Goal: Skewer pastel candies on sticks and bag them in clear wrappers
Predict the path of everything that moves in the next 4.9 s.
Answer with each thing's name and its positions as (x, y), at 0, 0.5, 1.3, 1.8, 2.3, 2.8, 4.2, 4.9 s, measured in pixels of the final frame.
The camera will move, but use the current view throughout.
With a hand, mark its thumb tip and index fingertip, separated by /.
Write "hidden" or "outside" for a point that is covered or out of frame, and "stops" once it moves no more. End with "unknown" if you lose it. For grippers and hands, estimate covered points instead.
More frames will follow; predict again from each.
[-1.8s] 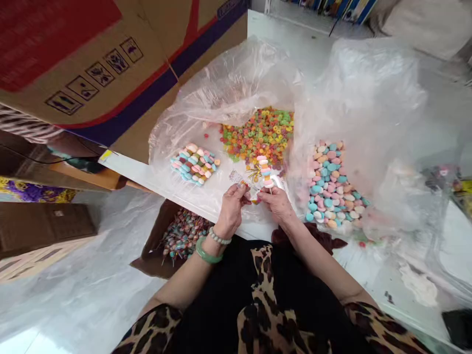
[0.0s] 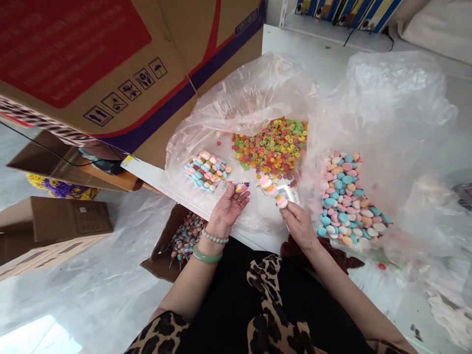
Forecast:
pink marshmallow candy skewer: (271, 190) (273, 178) (265, 176) (270, 192) (262, 200) (258, 204) (248, 198) (247, 196)
clear printed candy wrapper: (237, 190) (249, 194) (247, 187) (238, 188) (236, 184) (230, 179) (238, 190) (244, 190)
left hand: (234, 181)/(237, 187) (247, 190)/(245, 191) (260, 192)/(259, 198) (234, 181)/(239, 188) (232, 181)/(235, 187) (243, 189)/(244, 193) (246, 192)/(246, 195) (248, 187)/(251, 186)
right hand: (281, 207)/(288, 219) (265, 202)/(266, 201) (264, 195)/(271, 201) (279, 210)/(281, 220) (277, 213)/(272, 214) (271, 216)/(278, 229) (268, 214)/(262, 205) (253, 213)/(254, 217)

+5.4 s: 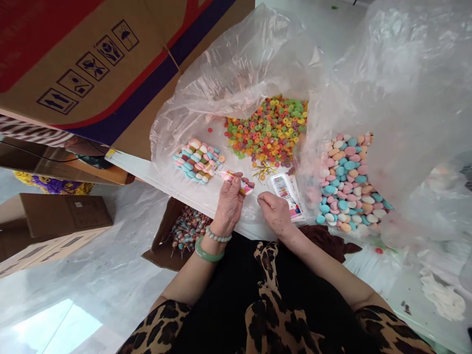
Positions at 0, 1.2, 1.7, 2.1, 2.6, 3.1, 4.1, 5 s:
pink marshmallow candy skewer: (236, 182) (234, 179) (225, 184) (224, 186) (215, 191) (227, 181) (231, 171) (245, 177)
clear printed candy wrapper: (235, 181) (234, 179) (225, 184) (224, 186) (215, 191) (227, 181) (231, 171) (245, 177)
left hand: (238, 175)/(239, 175) (253, 195)/(251, 206) (244, 189)/(244, 193) (241, 197)/(242, 209) (243, 191)/(249, 189) (240, 194)/(245, 199) (230, 189)/(231, 197) (246, 193)/(246, 201)
right hand: (259, 201)/(258, 206) (259, 196)/(252, 185) (248, 209)/(245, 202) (233, 206)/(242, 216) (240, 198)/(242, 205) (245, 200)/(246, 207) (276, 168)/(272, 169) (254, 192)/(253, 198)

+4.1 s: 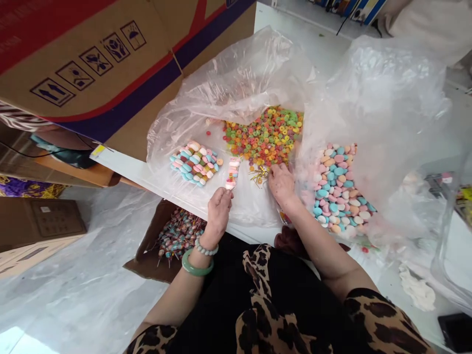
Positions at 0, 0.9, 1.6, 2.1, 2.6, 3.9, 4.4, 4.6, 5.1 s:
pink marshmallow candy skewer: (232, 173) (246, 180) (252, 182) (244, 180) (264, 231) (201, 236) hidden hidden hidden
clear printed candy wrapper: (232, 173) (246, 180) (252, 182) (244, 180) (264, 231) (201, 236) hidden hidden hidden
gold twist tie: hidden (250, 189) (246, 197) (242, 198) (244, 224) (208, 232) hidden hidden hidden
left hand: (231, 191)/(231, 199) (247, 195)/(246, 203) (249, 198)/(244, 207) (242, 194)/(240, 205) (244, 224)/(239, 229) (200, 243)/(200, 240) (191, 199)/(193, 202) (181, 193)/(182, 186) (177, 178)/(178, 178)
right hand: (274, 172)/(270, 173) (255, 194)/(252, 201) (251, 197)/(251, 205) (244, 198)/(246, 201) (243, 226)/(249, 230) (227, 220)/(223, 225) (228, 218)/(224, 221) stops

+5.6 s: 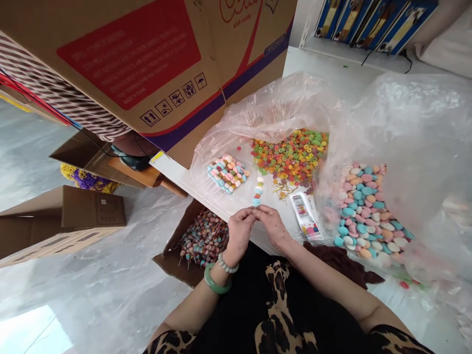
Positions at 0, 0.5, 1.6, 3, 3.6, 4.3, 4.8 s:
blue, white and yellow candy skewer: (258, 191) (277, 189) (266, 209) (267, 213) (305, 241) (333, 252) (315, 256)
left hand: (257, 214)/(259, 216) (249, 170)/(251, 171) (259, 197)/(259, 194) (262, 201)/(261, 200) (294, 225)/(294, 220) (316, 269)/(323, 270) (318, 245)/(314, 242)
right hand: (252, 211)/(249, 214) (279, 203)/(278, 208) (278, 222)/(278, 230) (275, 225)/(274, 232) (313, 260)/(311, 265) (336, 270)/(332, 270) (322, 271)/(321, 277)

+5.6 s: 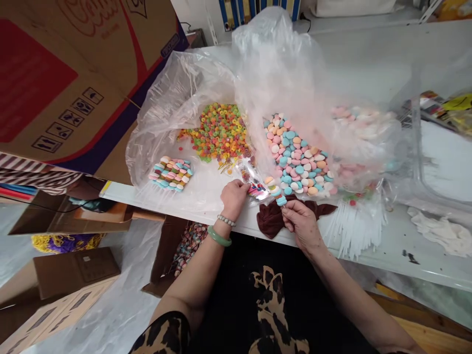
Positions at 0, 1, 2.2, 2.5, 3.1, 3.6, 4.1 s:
blue, white and yellow candy skewer: (276, 191) (240, 172) (254, 177) (252, 177) (249, 177) (233, 203) (236, 201)
clear printed candy wrapper: (252, 180) (241, 191) (218, 188) (209, 190) (234, 194) (212, 187) (212, 188)
left hand: (249, 185)/(245, 192) (246, 190)/(242, 196) (216, 185)/(218, 189) (207, 185)/(208, 188) (235, 192)/(235, 195) (209, 186)/(211, 189) (211, 188)/(211, 191)
right hand: (282, 209)/(284, 213) (249, 188)/(255, 191) (260, 197)/(265, 205) unknown

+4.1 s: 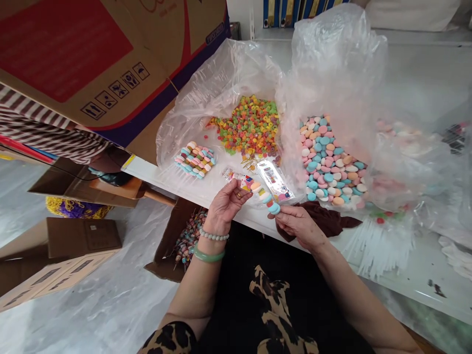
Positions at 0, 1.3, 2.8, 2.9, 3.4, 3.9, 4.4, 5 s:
clear printed candy wrapper: (238, 180) (241, 178) (250, 179) (251, 178) (235, 181) (242, 183) (249, 181) (246, 185)
left hand: (236, 180)/(237, 182) (247, 184)/(245, 187) (272, 196)/(268, 193) (270, 196)/(268, 193) (237, 179)/(240, 182) (250, 183)/(252, 186) (264, 193)/(259, 186) (253, 184)/(257, 181)
right hand: (275, 213)/(270, 219) (271, 216)/(279, 227) (276, 209)/(272, 211) (276, 208)/(272, 208) (271, 210)/(269, 217) (272, 210)/(270, 217) (266, 214)/(269, 221) (261, 211)/(267, 220)

